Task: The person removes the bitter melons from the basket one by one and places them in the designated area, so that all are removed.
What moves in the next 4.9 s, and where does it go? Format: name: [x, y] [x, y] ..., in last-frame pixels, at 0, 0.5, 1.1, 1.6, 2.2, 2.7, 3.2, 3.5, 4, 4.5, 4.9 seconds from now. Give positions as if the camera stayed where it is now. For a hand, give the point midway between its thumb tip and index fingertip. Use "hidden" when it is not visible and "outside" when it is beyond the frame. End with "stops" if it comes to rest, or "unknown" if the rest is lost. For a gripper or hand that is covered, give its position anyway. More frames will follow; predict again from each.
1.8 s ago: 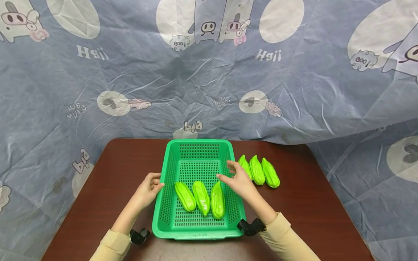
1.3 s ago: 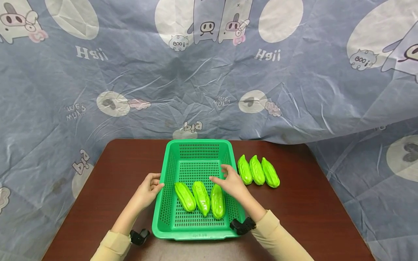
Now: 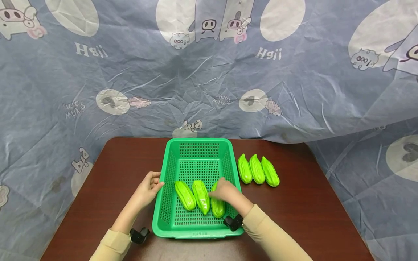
green bitter melon: [217, 200] [217, 200] [217, 195] [216, 184] [228, 165] [247, 166] [257, 177] [258, 185] [255, 195] [254, 201] [253, 204]
right hand: [220, 188] [220, 189] [220, 184] [219, 175] [232, 160] [252, 162] [264, 174] [263, 181] [261, 189] [259, 195] [257, 198]

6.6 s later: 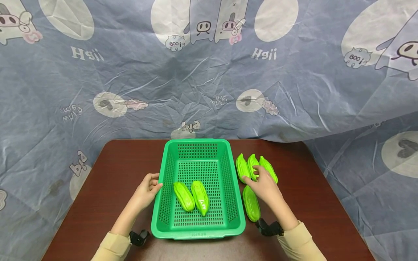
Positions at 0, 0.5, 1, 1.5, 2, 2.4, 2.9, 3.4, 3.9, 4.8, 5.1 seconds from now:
green bitter melon: [201, 197] [201, 197] [201, 197] [201, 197] [201, 197] [201, 197] [201, 197] [201, 197] [200, 191] [201, 181] [206, 175]
right hand: [254, 172] [242, 164] [222, 161] [205, 169] [200, 176] [200, 180] [200, 186] [201, 190] [201, 182] [202, 171] [207, 167]

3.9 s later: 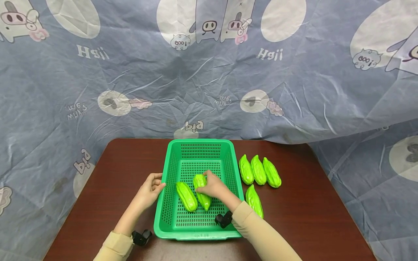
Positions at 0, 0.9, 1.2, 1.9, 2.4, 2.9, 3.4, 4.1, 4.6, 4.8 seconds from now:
green bitter melon: [202, 191] [205, 181] [210, 176] [228, 169] [247, 167] [263, 172] [274, 182] [275, 196] [272, 202] [272, 204]
right hand: [204, 183] [205, 172] [210, 168] [229, 159] [249, 157] [268, 162] [277, 171] [277, 186] [274, 191] [273, 193]

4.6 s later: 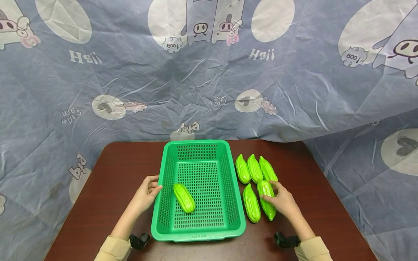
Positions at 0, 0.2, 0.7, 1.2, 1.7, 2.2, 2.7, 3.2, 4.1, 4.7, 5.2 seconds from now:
right hand: [270, 189] [270, 191] [270, 192] [269, 194] [271, 192] [272, 179] [265, 166] [256, 158] [225, 157] [205, 164] [191, 171]

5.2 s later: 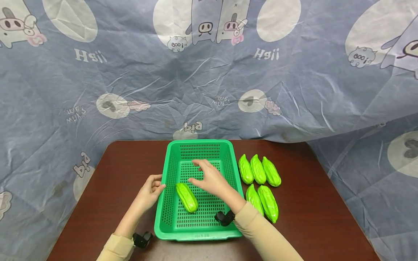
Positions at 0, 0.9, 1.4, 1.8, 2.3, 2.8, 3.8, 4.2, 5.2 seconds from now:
green bitter melon: [187, 197] [187, 197] [187, 197] [187, 198] [186, 198] [186, 195] [196, 175] [203, 170] [228, 162]
right hand: [194, 171] [185, 183] [184, 189] [185, 193] [185, 194] [186, 191] [198, 170] [205, 164] [232, 156]

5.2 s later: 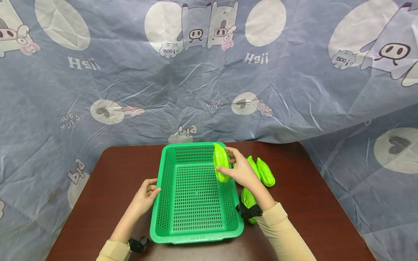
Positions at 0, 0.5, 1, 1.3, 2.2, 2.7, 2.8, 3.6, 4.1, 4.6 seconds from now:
green bitter melon: [221, 163] [240, 163] [257, 168] [265, 172] [280, 193] [281, 202] [280, 204] [278, 205] stops
right hand: [225, 157] [246, 156] [263, 162] [271, 166] [285, 188] [285, 196] [284, 197] [282, 198] [282, 198] [281, 192]

